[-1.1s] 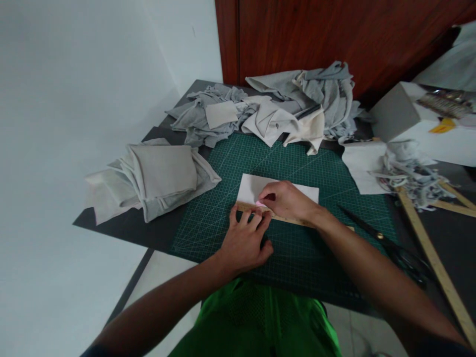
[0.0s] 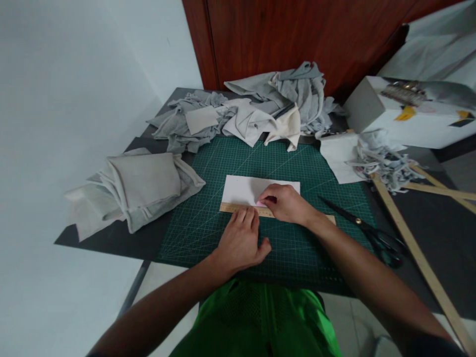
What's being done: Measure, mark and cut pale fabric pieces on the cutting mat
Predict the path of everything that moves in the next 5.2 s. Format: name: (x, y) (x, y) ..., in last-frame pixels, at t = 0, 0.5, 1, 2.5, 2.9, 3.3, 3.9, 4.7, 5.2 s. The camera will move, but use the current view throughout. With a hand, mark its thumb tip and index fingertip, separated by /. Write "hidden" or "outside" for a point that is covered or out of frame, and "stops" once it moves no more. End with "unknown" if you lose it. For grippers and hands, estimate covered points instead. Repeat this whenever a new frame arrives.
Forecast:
pink tailor's chalk: (260, 202) (283, 206) (280, 205) (331, 188) stops
left hand: (267, 238)/(258, 213) (272, 237)/(265, 213) (279, 240)/(275, 213) (278, 239)/(275, 215) (274, 235)/(275, 214) (272, 234)/(275, 213) (272, 234)/(275, 212) (272, 232)/(275, 213) (276, 229)/(278, 214)
right hand: (263, 200)/(259, 205) (285, 203)/(281, 209) (285, 204)/(281, 210) (333, 187)/(333, 186) (321, 205)/(312, 202) (305, 220)/(299, 212) (306, 219)/(299, 213) (321, 208)/(315, 205) (330, 186)/(332, 187)

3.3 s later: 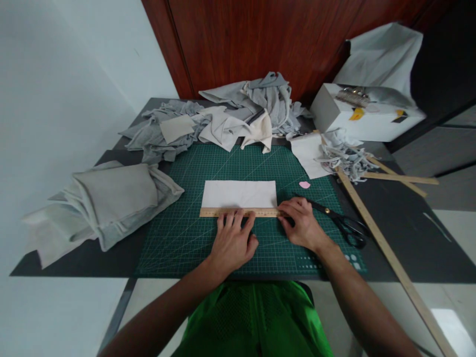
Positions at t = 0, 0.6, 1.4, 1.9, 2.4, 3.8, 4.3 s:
pink tailor's chalk: (304, 184) (304, 184) (304, 184) (304, 184) (267, 195) (267, 198) (266, 200)
right hand: (281, 217)/(276, 211) (282, 217)/(275, 211) (293, 204)/(288, 202) (302, 183)/(305, 184) (269, 192)/(268, 195) (269, 201)/(264, 199) (267, 204)/(261, 201)

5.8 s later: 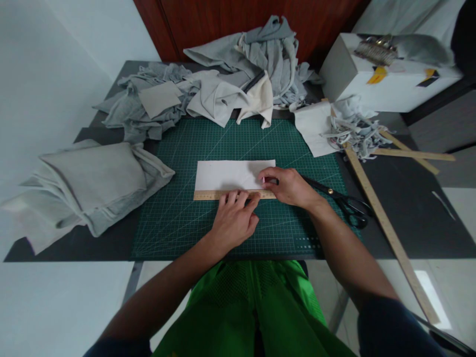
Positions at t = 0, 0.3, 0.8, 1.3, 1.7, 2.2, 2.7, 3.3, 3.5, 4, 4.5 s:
short wooden ruler: (252, 195) (252, 195) (253, 194) (253, 196) (252, 201) (236, 200) (238, 205) (239, 206) (237, 206) (242, 191) (251, 182)
pink tailor's chalk: (263, 180) (263, 180) (289, 159) (288, 161) (283, 160) stops
left hand: (253, 213)/(259, 195) (253, 213)/(258, 196) (254, 212)/(259, 196) (250, 201)/(255, 194) (243, 205)/(254, 198) (224, 200)/(242, 197) (231, 185)/(243, 184) (250, 208)/(235, 216) (243, 207)/(235, 215) (245, 192)/(235, 198) (254, 180)/(245, 191)
right hand: (266, 185)/(258, 182) (266, 185)/(258, 182) (287, 164)/(281, 154) (288, 163)/(281, 152) (287, 159)/(283, 150) (272, 175)/(266, 174) (270, 180)/(264, 177) (272, 179)/(264, 177) (271, 179)/(264, 177) (270, 178)/(263, 175) (272, 171)/(266, 167)

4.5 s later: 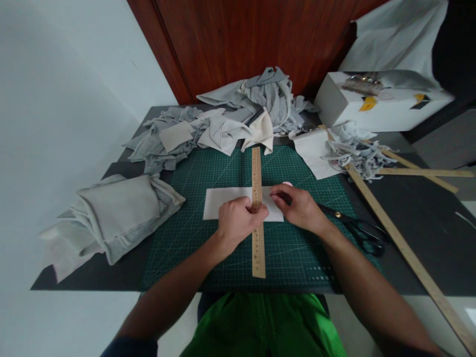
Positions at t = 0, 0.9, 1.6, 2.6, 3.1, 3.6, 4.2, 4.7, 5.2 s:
short wooden ruler: (257, 208) (218, 187) (231, 195) (255, 200) (255, 198) (255, 197) (256, 196) (252, 194) (252, 192)
left hand: (260, 206)/(251, 217) (243, 185)/(248, 197) (254, 195)/(263, 211) (248, 215)/(247, 200) (248, 215)/(245, 197) (248, 215)/(244, 196) (249, 215)/(244, 197) (248, 212)/(244, 197) (247, 210)/(244, 196)
right hand: (277, 196)/(271, 193) (315, 178)/(311, 173) (272, 205)/(268, 196) (278, 200)/(272, 193) (275, 197)/(272, 194) (275, 197)/(273, 193) (276, 196)/(273, 192) (276, 195)/(271, 191) (299, 181)/(297, 180)

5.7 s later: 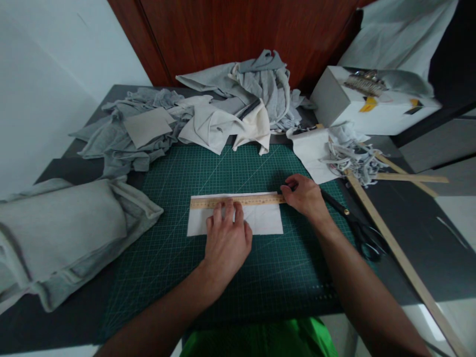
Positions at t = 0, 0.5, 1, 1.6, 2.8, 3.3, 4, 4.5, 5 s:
pink tailor's chalk: (284, 187) (286, 183) (286, 189) (269, 207) (268, 207) (268, 207) (267, 209) (291, 190) (308, 181)
left hand: (244, 222)/(239, 204) (244, 222)/(240, 203) (245, 224)/(248, 203) (245, 224)/(248, 204) (246, 225)/(249, 204) (246, 225)/(248, 205) (245, 225)/(248, 204) (244, 221)/(246, 204) (239, 206)/(244, 201)
right hand: (284, 186)/(285, 184) (285, 182)/(285, 179) (286, 190)/(284, 190) (270, 208)/(267, 209) (268, 209)/(266, 206) (267, 210)/(265, 207) (267, 209)/(265, 207) (289, 190)/(291, 189) (306, 179)/(309, 177)

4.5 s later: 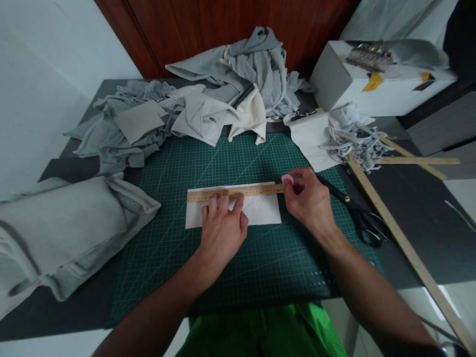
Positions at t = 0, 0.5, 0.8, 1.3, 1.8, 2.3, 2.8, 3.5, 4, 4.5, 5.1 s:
short wooden ruler: (247, 190) (248, 193) (245, 197) (258, 215) (257, 218) (253, 218) (258, 218) stops
pink tailor's chalk: (287, 179) (304, 168) (311, 165) (277, 184) stops
left hand: (240, 212)/(242, 196) (235, 198)/(240, 192) (230, 199)/(240, 192) (239, 205)/(254, 208) (247, 212)/(260, 211) (248, 213)/(252, 221) (252, 209)/(264, 213) (258, 227)/(259, 197) (264, 229)/(261, 196) stops
right hand: (285, 179)/(288, 178) (303, 167)/(306, 165) (310, 164)/(312, 163) (276, 185)/(276, 183) (272, 189)/(271, 186) stops

